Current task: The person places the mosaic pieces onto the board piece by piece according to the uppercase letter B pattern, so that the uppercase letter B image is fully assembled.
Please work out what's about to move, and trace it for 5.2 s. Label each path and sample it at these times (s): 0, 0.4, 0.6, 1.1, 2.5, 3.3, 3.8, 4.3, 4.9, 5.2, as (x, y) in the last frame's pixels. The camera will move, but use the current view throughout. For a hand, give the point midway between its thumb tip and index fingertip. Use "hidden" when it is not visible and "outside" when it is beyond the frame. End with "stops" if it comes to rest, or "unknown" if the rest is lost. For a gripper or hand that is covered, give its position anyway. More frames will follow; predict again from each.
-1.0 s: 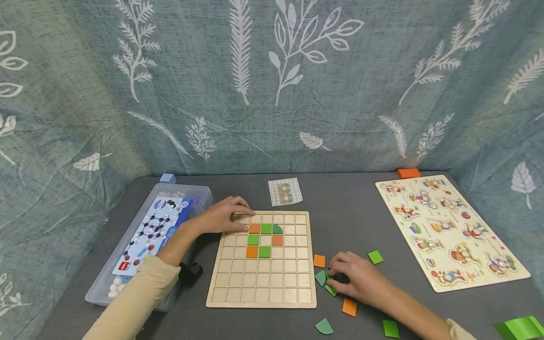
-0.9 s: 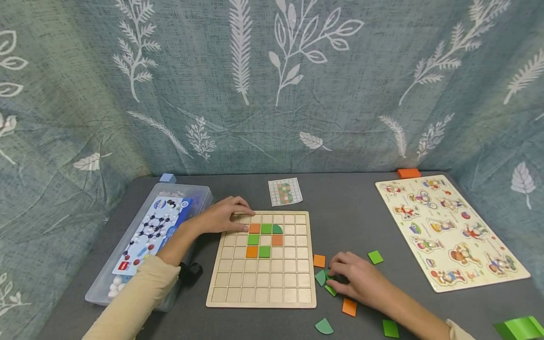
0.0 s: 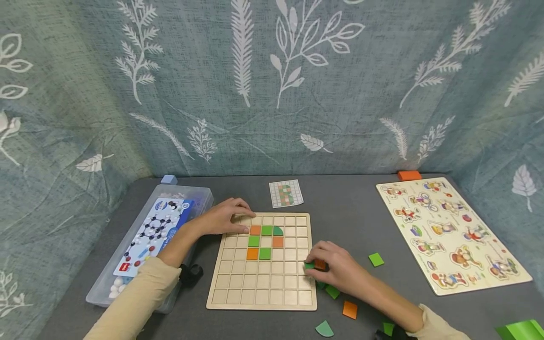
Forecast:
dark green quarter-circle tile: (309, 267) (280, 255) (276, 254) stops
light green square tile: (376, 260) (376, 260) (376, 260) (376, 260) (375, 258) (376, 259) (335, 261) (270, 267) (254, 269) (249, 267)
right hand: (294, 265) (265, 256) (262, 255) (262, 255) (357, 263) (361, 259) (323, 261) (259, 268) (244, 269) (240, 268)

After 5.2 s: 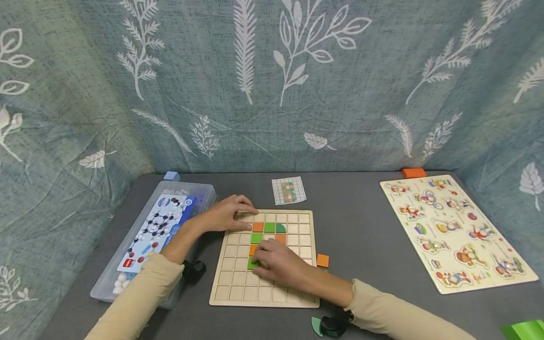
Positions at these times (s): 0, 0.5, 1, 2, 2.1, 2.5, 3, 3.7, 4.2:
orange square tile: (323, 261) (323, 261) (322, 260) (303, 256) (292, 259) (266, 263) stops
right hand: (243, 265) (266, 265) (309, 258) (294, 259) (282, 261) (257, 265) (256, 266) (303, 324) (310, 330)

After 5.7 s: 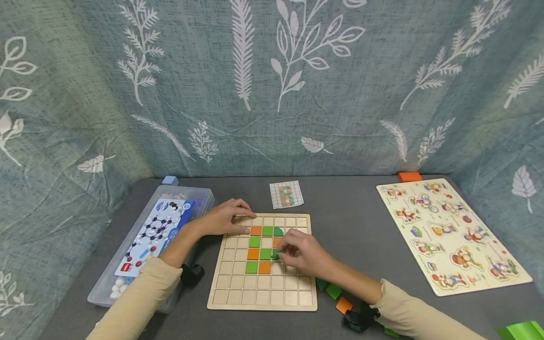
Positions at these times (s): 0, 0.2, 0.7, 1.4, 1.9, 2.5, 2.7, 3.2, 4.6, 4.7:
dark green quarter-circle tile: (276, 255) (276, 254) (276, 258) (274, 267) stops
light green square tile: (333, 291) (333, 291) (333, 291) (333, 291) (333, 291) (333, 291) (332, 289) (332, 292) (276, 281) (276, 281)
right hand: (268, 252) (268, 250) (263, 253) (263, 264) (271, 268) (319, 285) (320, 290) (322, 289) (267, 282) (267, 282)

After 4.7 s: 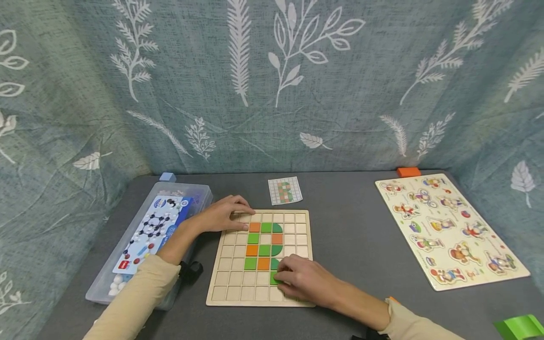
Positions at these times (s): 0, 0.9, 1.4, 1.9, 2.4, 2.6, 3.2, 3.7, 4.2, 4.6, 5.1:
orange square tile: hidden (342, 303) (342, 303) (323, 294) (271, 278) (264, 276) (249, 277) stops
right hand: (266, 279) (328, 301) (331, 307) (310, 296) (261, 278) (252, 276) (239, 279) (237, 281) (262, 279) (322, 268) (364, 288)

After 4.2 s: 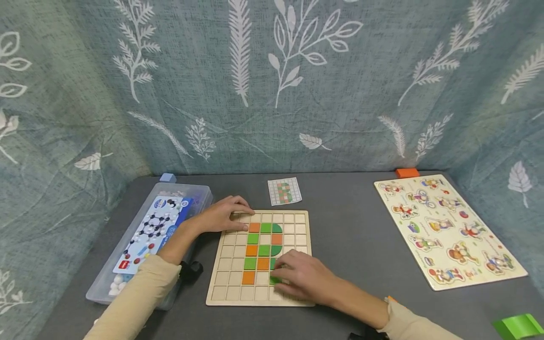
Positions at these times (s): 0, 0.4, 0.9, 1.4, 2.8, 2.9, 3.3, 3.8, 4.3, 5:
light green square tile: (390, 322) (390, 322) (390, 322) (390, 322) (372, 309) (363, 302) (303, 287) (249, 292) stops
right hand: (262, 278) (321, 268) (363, 288) (376, 300) (358, 310) (349, 304) (290, 285) (241, 292) (237, 295) (261, 290)

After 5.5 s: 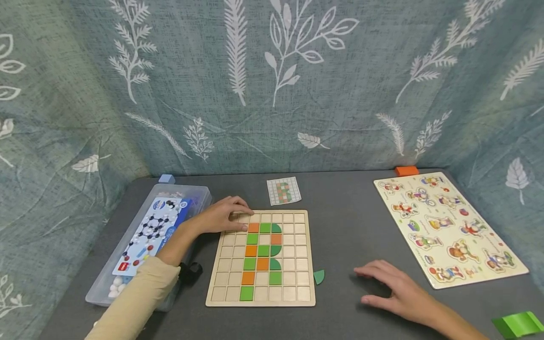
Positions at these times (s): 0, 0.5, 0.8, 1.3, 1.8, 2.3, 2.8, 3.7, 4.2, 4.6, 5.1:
orange square tile: (396, 303) (396, 303) (396, 303) (395, 304) (361, 299) (282, 292) (261, 293) stops
right hand: (342, 281) (368, 295) (372, 300) (374, 302) (342, 296) (269, 290) (249, 291) (249, 295) (255, 294) (301, 284) (308, 286)

